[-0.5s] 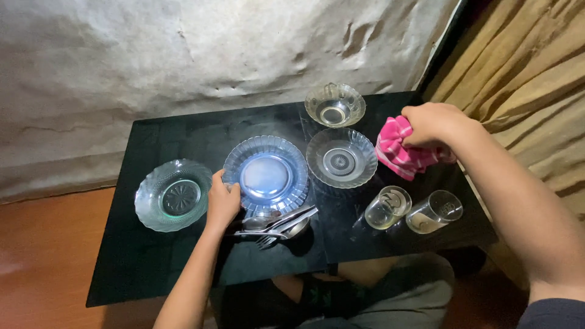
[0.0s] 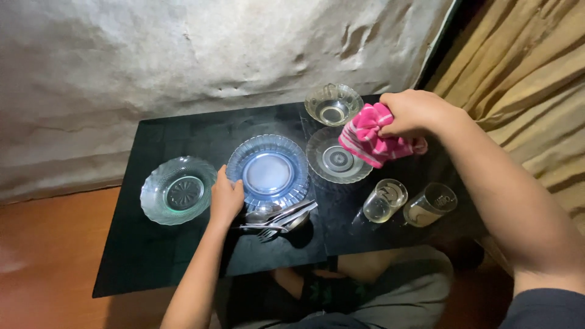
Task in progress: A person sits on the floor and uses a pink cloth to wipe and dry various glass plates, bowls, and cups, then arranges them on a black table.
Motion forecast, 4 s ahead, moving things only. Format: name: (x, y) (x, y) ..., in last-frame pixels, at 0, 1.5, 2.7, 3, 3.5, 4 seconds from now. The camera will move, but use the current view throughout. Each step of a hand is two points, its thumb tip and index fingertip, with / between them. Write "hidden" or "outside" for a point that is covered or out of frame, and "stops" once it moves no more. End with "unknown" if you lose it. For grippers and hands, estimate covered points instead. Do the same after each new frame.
pink striped cloth: (373, 136) (273, 106) (240, 101) (259, 112) (137, 132) (256, 111)
left hand: (240, 182)/(225, 168) (121, 159)/(133, 165) (97, 158)/(113, 153) (80, 161)/(109, 156) (83, 161)/(108, 157) (79, 162)/(104, 152)
right hand: (380, 136)/(389, 115) (271, 106)/(284, 89) (246, 88)/(244, 83) (257, 113)/(266, 104) (124, 139)/(120, 136) (255, 103)/(260, 99)

